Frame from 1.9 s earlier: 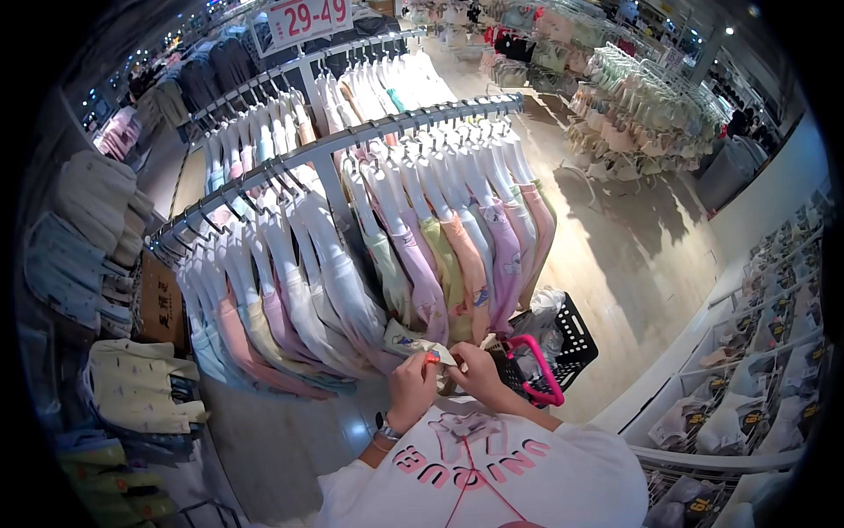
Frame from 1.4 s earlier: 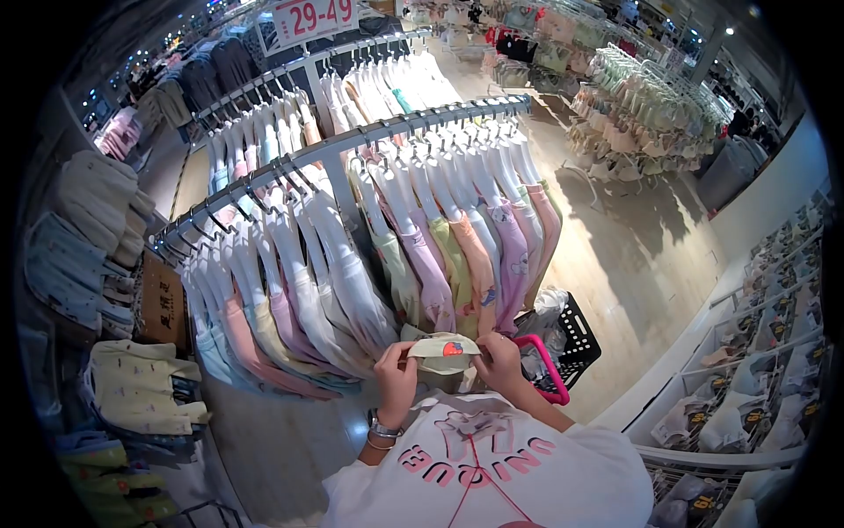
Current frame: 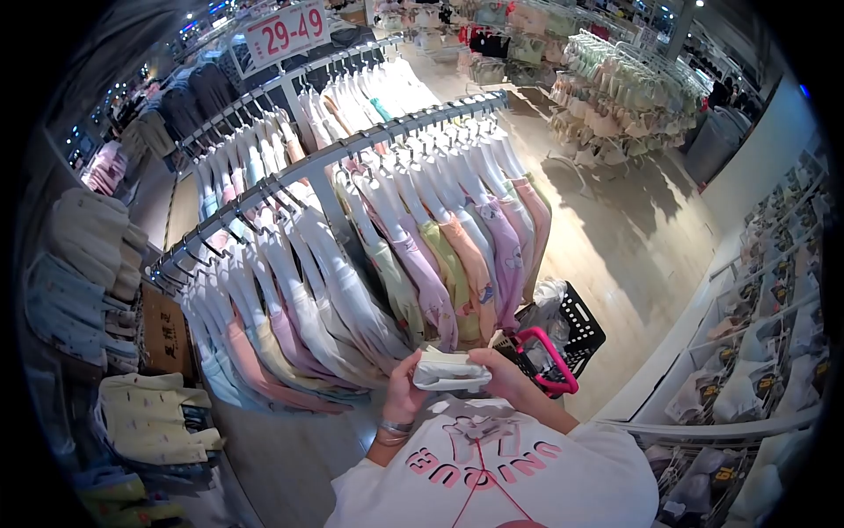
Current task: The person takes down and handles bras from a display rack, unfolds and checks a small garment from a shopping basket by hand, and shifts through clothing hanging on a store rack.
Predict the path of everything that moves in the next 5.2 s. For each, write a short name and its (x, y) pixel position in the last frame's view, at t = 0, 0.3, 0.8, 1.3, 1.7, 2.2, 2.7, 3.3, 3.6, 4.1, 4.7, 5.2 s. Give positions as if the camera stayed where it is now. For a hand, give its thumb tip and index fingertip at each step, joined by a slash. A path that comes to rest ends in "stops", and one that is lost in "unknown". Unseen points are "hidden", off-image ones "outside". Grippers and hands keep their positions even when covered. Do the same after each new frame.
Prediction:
pale green printed top: (450, 370) (453, 367) (455, 367) (461, 360) (473, 361) (457, 360) (453, 362) (455, 366) (455, 364) (459, 371) stops
left hand: (415, 351)/(432, 351) (421, 351)/(433, 350) (423, 354)/(439, 351) (439, 343)/(450, 343) (455, 351)/(465, 348) (454, 362)/(456, 354) (428, 360)/(432, 351) (443, 378)/(440, 371) (424, 379)/(424, 380) (444, 389)/(441, 390) (441, 394)/(437, 399) (439, 383)/(435, 393)
right hand: (472, 353)/(463, 364) (479, 344)/(465, 353) (473, 344)/(458, 351) (652, 294)/(679, 286) (527, 341)/(519, 330) (476, 349)/(464, 348) (474, 357)/(474, 352) (466, 359)/(467, 351) (484, 359)/(487, 349) (477, 364)/(480, 357) (480, 364)/(485, 357) (473, 369)/(479, 366)

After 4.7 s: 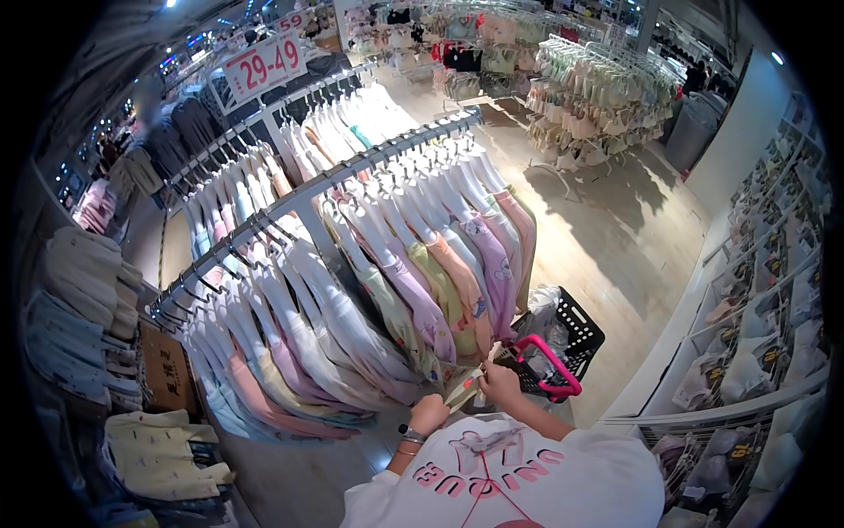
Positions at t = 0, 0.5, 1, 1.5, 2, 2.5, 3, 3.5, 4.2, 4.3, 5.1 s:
left hand: (445, 410)/(441, 415) (441, 399)/(439, 410) (452, 392)/(445, 397) (442, 374)/(448, 369) (443, 375)/(457, 373) (442, 373)/(457, 373) (453, 385)/(457, 372) (438, 378)/(436, 371) (436, 397)/(434, 397) (433, 404)/(432, 400) (438, 380)/(443, 375)
right hand: (480, 377)/(484, 370) (474, 382)/(480, 378) (472, 377)/(476, 374) (471, 379)/(469, 379) (482, 353)/(473, 353) (484, 352)/(472, 356) (482, 372)/(469, 373) (491, 362)/(497, 358) (478, 376)/(487, 376) (479, 378)/(488, 379) (478, 380)/(481, 378)

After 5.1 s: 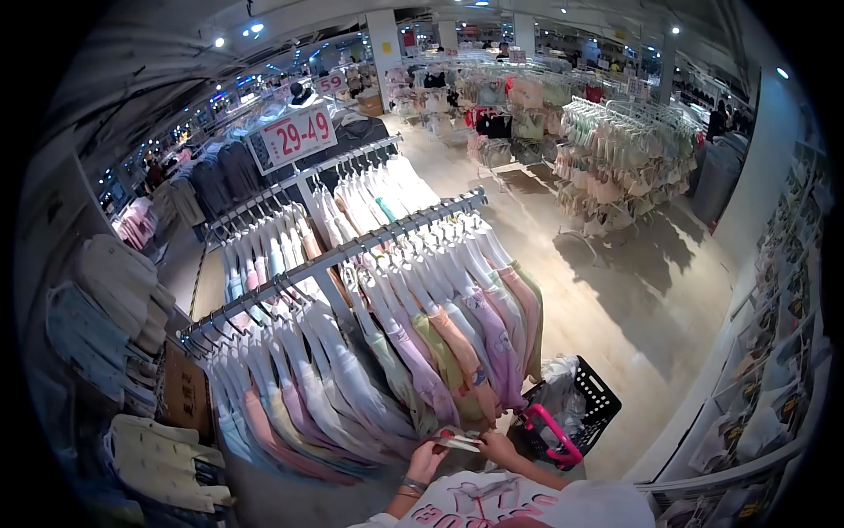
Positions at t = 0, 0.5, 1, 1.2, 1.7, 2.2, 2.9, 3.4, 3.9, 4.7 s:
pale green printed top: (458, 441) (470, 447) (461, 446) (460, 450) (477, 440) (445, 449) (438, 450) (436, 448) (425, 441) (427, 442)
left hand: (436, 440)/(441, 435) (452, 447)/(459, 446) (422, 446)/(440, 442) (429, 448)/(444, 449) (441, 432)/(452, 435) (435, 448)/(441, 444) (429, 463)/(425, 459) (423, 442)/(425, 438) (406, 433)/(417, 431) (430, 446)/(427, 440)
right hand: (476, 444)/(480, 442) (478, 433)/(474, 434) (462, 445)/(451, 449) (456, 436)/(445, 448) (475, 427)/(464, 432) (457, 443)/(453, 443) (458, 440)/(466, 437) (454, 451)/(453, 452) (449, 431)/(444, 436) (439, 445)/(444, 443)

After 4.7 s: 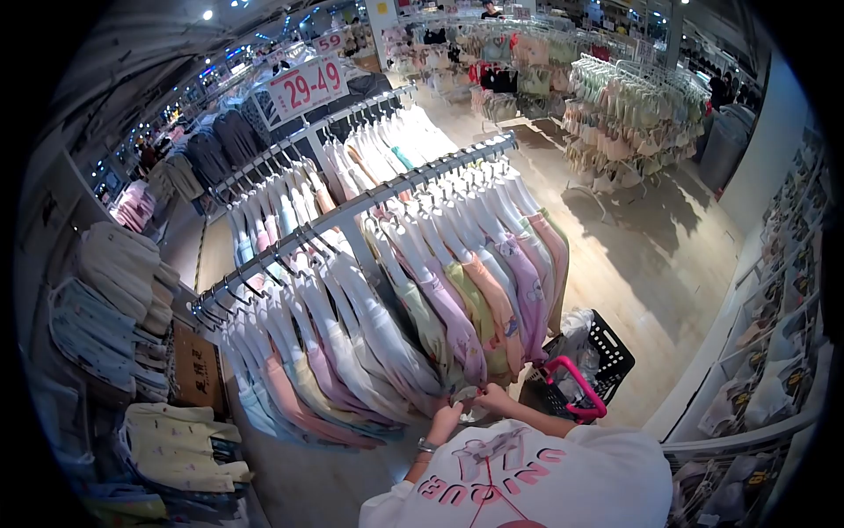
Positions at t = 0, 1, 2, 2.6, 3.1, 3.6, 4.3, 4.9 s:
pale green printed top: (466, 397) (469, 398) (444, 423) (457, 416) (409, 334) stops
pale blue-white top: (389, 337) (389, 337) (389, 337) (389, 337) (395, 346) (424, 347) (445, 348) (429, 357)
left hand: (460, 403)/(455, 397) (447, 413)/(445, 414) (451, 413)/(446, 409) (450, 424)/(446, 422) (431, 379)/(411, 374) (479, 387)/(452, 375) (446, 377)/(443, 380) (400, 388)/(394, 383)
right hand: (471, 401)/(475, 399) (492, 390)/(490, 382) (473, 414)/(469, 413) (486, 405)/(494, 406) (454, 386)/(453, 373) (468, 366)/(467, 361) (495, 334)/(494, 334) (482, 352)/(484, 359)

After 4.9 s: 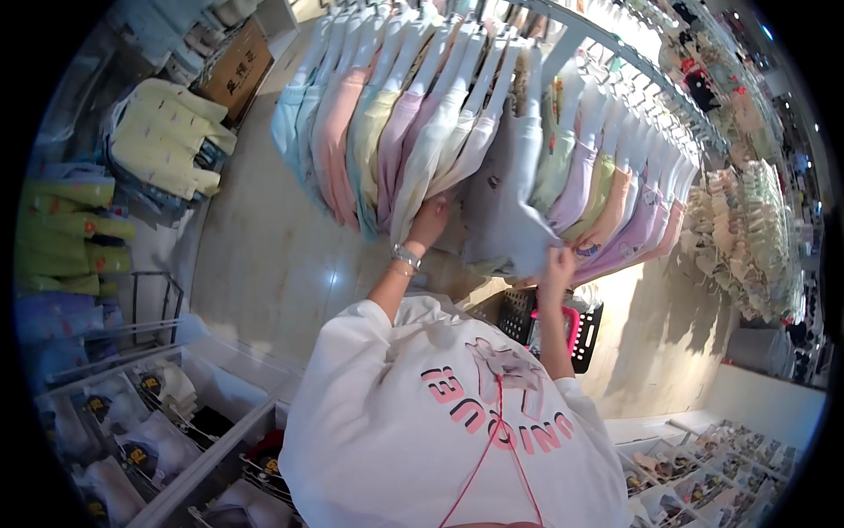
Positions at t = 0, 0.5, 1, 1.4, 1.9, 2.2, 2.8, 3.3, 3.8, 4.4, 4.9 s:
pale green printed top: (554, 165) (554, 165) (525, 154) (547, 166) (524, 137) (531, 149) (523, 148) (546, 161) (526, 150) stops
pale blue-white top: (512, 205) (489, 174) (484, 155) (503, 151) stops
lilac top: (575, 191) (576, 191) (572, 198) (562, 178) (527, 160) (541, 164) (532, 166) (551, 179) (533, 165) (532, 163) (538, 167)
mauve pink top: (600, 181) (600, 181) (600, 181) (600, 181) (574, 181) (580, 175) (561, 161) (579, 170) (563, 158) (561, 151) (568, 157)
olive green top: (597, 194) (597, 194) (597, 194) (597, 194) (603, 198) (599, 196) (581, 200) (582, 210) (560, 186) (556, 183) (564, 187)
peach printed top: (611, 211) (611, 211) (611, 211) (611, 211) (611, 211) (611, 211) (611, 211) (611, 211) (583, 212) (587, 216) (614, 218)
left hand: (447, 205)/(444, 195) (529, 246)/(529, 224) (492, 213)/(481, 196) (512, 266)/(513, 250) (502, 196)/(502, 197) (520, 218)/(512, 198) (497, 207)/(498, 202) (532, 241)/(520, 213) (511, 215)/(505, 199) (504, 208)/(502, 183) (513, 218)/(503, 205)
right hand: (550, 246)/(545, 253) (543, 237)/(568, 216) (551, 242)/(569, 230) (524, 240)/(527, 215) (568, 226)/(579, 209) (573, 231)/(573, 221) (595, 239)/(598, 227) (570, 247)/(573, 238) (586, 242)/(588, 227) (596, 236)/(604, 224) (605, 248)/(615, 242)

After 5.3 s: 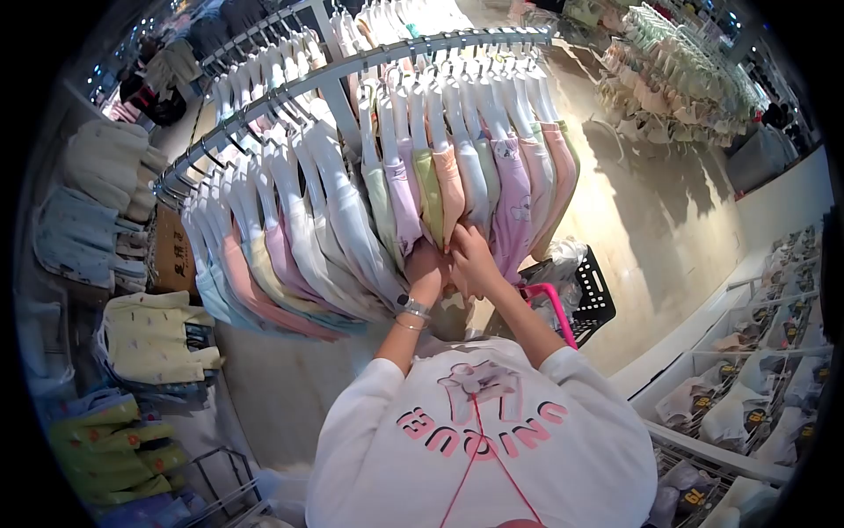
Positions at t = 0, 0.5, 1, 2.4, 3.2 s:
pale green printed top: (381, 209) (366, 202) (375, 207) (365, 202) (362, 204)
lilac top: (405, 207) (386, 207) (398, 210) (387, 208) (385, 210)
peach printed top: (450, 194) (444, 223) (465, 207) (444, 208) (447, 206)
light blue top: (476, 189) (492, 202) (474, 195) (458, 229) (456, 230)
sage green printed top: (491, 174) (491, 174) (504, 185) (513, 194) (510, 202)
left hand: (450, 243)/(432, 244) (416, 242)/(403, 227) (439, 248)/(424, 240) (425, 250)/(410, 235) (426, 249)/(414, 239)
right hand: (454, 245)/(453, 232) (508, 216)/(511, 197) (470, 251)/(471, 238) (521, 213)/(521, 198) (505, 218)/(516, 202)

